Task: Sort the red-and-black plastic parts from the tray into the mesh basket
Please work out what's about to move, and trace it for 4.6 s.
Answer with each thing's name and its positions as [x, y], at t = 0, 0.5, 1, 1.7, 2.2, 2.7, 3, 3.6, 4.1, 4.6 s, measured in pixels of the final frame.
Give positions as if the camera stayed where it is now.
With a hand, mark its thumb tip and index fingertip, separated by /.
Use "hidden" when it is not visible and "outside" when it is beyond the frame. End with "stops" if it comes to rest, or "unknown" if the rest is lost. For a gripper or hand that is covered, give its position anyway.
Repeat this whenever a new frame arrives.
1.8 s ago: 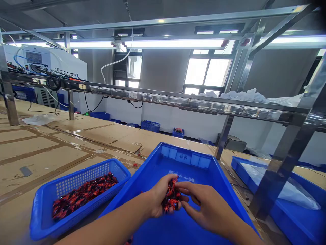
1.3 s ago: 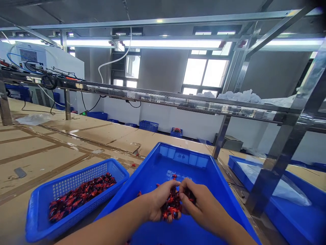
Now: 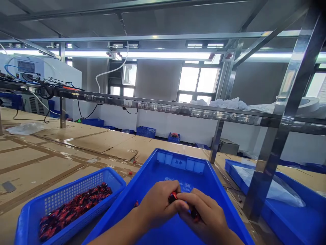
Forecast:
handful of red-and-black plastic parts: [172, 200] [175, 202] [175, 220] [170, 207] [164, 198] [166, 204] [168, 203] [168, 200] stops
left hand: [188, 203]/[177, 202] [191, 209]/[184, 206] [196, 218]/[187, 225] [172, 177]/[175, 197] [165, 174]/[167, 188] [171, 181]/[173, 194] [170, 184]/[173, 195] [166, 178]/[168, 187] [167, 176]/[170, 190] [169, 178]/[171, 192]
right hand: [180, 204]/[177, 198] [178, 206]/[174, 196] [187, 195]/[181, 187] [209, 169]/[208, 175] [185, 179]/[180, 180] [171, 208]/[167, 203] [168, 210]/[169, 213] [167, 209]/[166, 202] [171, 208]/[167, 207] [175, 198]/[170, 192]

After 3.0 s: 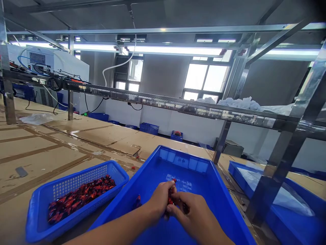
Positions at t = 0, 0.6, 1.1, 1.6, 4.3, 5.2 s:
handful of red-and-black plastic parts: [171, 199] [171, 197] [171, 198] [171, 197] [175, 209] [171, 204]
left hand: [173, 181]/[176, 192] [169, 174]/[172, 184] [170, 173]/[173, 187] [173, 175]/[174, 189] [178, 180]/[183, 186] [173, 176]/[177, 199]
right hand: [171, 206]/[172, 210] [170, 206]/[169, 199] [174, 205]/[170, 203] [179, 196]/[174, 189] [171, 192]/[168, 191] [175, 203]/[172, 201]

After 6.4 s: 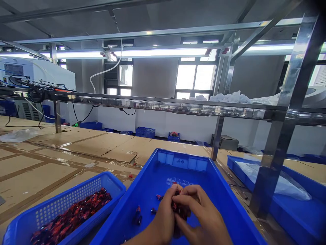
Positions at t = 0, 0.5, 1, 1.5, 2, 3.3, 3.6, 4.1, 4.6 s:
handful of red-and-black plastic parts: [177, 212] [179, 218] [181, 215] [178, 205] [175, 207] [178, 212] [176, 210] [174, 201] [175, 200]
left hand: [179, 184]/[182, 200] [178, 188]/[189, 216] [184, 185]/[190, 215] [178, 180]/[184, 199] [173, 182]/[180, 196] [168, 177]/[183, 178] [182, 205]/[183, 192] [181, 189]/[183, 184] [182, 181]/[186, 182]
right hand: [180, 210]/[173, 202] [185, 203]/[176, 198] [187, 208]/[180, 196] [187, 194]/[185, 181] [193, 185]/[192, 174] [187, 200]/[182, 193] [190, 201]/[187, 194] [202, 176]/[198, 184] [186, 202]/[180, 195]

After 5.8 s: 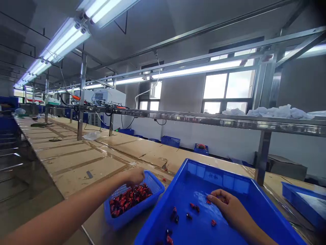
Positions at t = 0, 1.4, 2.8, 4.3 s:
small red-and-black plastic part: [222, 199] [213, 192] [217, 193] [238, 186]
right hand: [209, 194]/[211, 199] [220, 199]/[212, 193] [218, 190]/[215, 190] [242, 193]/[242, 191]

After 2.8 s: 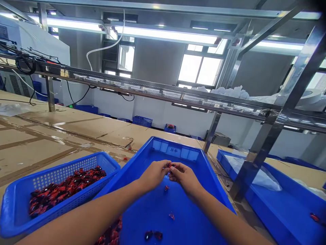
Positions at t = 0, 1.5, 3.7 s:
small red-and-black plastic part: [170, 169] [186, 163] hidden
left hand: [170, 170]/[175, 163] [178, 166]/[181, 165] [160, 189]/[161, 184]
right hand: [171, 167]/[169, 166] [189, 168]/[188, 168] [181, 184]/[181, 178]

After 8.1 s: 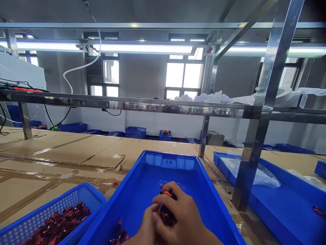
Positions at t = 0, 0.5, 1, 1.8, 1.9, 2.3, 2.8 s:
handful of red-and-black plastic parts: [167, 210] [167, 226] [167, 222] [166, 221] [166, 221] [165, 224] [165, 226]
left hand: [165, 202]/[167, 202] [167, 200]/[174, 207] [170, 199]/[174, 211] [170, 200]/[176, 208] [170, 199]/[175, 207] [172, 201]/[176, 213] [172, 200]/[179, 219]
right hand: [160, 216]/[153, 204] [170, 189]/[167, 186] [173, 197]/[170, 190] [174, 186]/[175, 184] [173, 187]/[173, 185] [173, 201]/[169, 193] [172, 203]/[169, 200]

